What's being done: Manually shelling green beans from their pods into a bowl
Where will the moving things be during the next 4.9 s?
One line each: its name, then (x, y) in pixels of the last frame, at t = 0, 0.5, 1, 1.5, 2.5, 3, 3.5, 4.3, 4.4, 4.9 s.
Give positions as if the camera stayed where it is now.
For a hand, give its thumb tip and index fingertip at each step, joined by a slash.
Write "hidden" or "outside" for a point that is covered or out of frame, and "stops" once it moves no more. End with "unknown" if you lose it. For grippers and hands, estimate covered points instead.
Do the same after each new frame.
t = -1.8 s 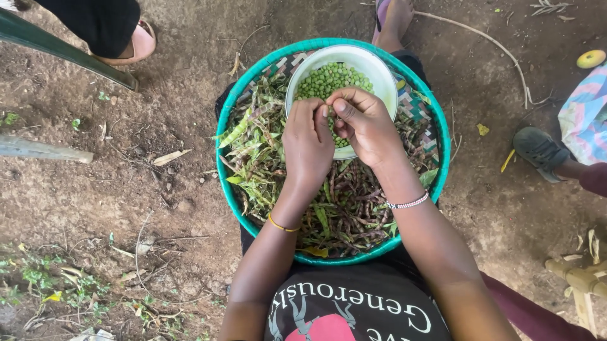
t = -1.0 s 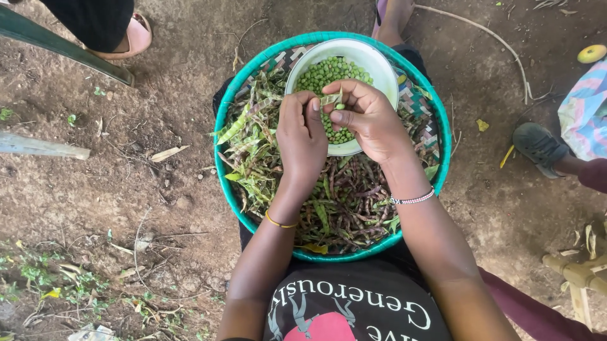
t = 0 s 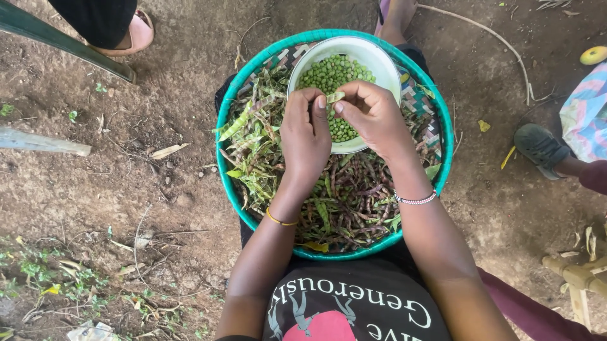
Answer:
small pale green bean pod: (334, 97) (335, 99) (327, 99) (311, 175) hidden hidden hidden hidden hidden hidden
left hand: (318, 98)/(323, 97) (318, 97)/(325, 98) (315, 98)/(321, 94) (317, 152)/(291, 179) (322, 208)/(332, 210) (310, 219)/(316, 225) (298, 197)/(315, 175) (310, 228)/(322, 231) (310, 232)/(321, 231) (317, 228)/(317, 232)
right hand: (334, 104)/(333, 98) (328, 111)/(329, 104) (331, 114)/(327, 108) (368, 79)/(360, 77) (363, 80)/(355, 78) (361, 81)/(354, 78) (360, 81)/(353, 79) (363, 82)/(354, 80) (342, 113)/(340, 114) (321, 205)/(331, 189)

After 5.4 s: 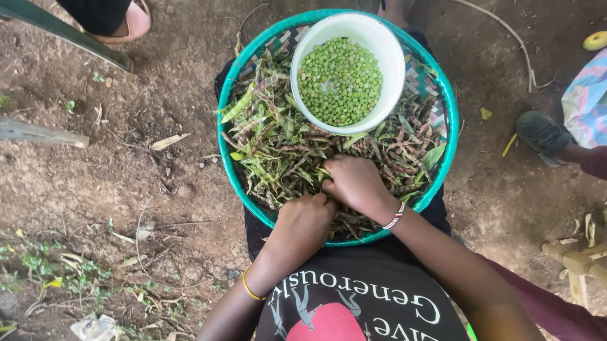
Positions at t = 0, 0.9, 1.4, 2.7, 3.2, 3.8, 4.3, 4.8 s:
bright green bean pod: hidden (371, 165) (389, 98) (351, 75) (369, 70) (370, 66) (368, 68) (363, 75)
left hand: (322, 213)/(321, 218) (338, 185)/(345, 178) (368, 67)/(377, 48) (354, 77)/(347, 71) (359, 80)/(359, 66) (360, 79)/(363, 67) (354, 74)/(363, 73) (350, 73)/(360, 72)
right hand: (328, 183)/(334, 178) (365, 169)/(347, 163) (392, 77)/(378, 85) (359, 82)/(359, 99) (379, 67)/(369, 78) (369, 70)/(365, 69) (366, 73)/(362, 69) (366, 75)/(359, 69)

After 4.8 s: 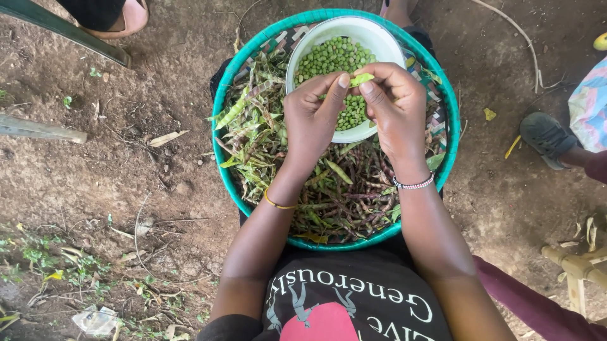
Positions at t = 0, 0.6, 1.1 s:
left hand: (345, 79)/(356, 77) (340, 75)/(343, 83) (335, 75)/(337, 86)
right hand: (362, 80)/(356, 74) (346, 92)/(348, 78) (368, 74)/(347, 71)

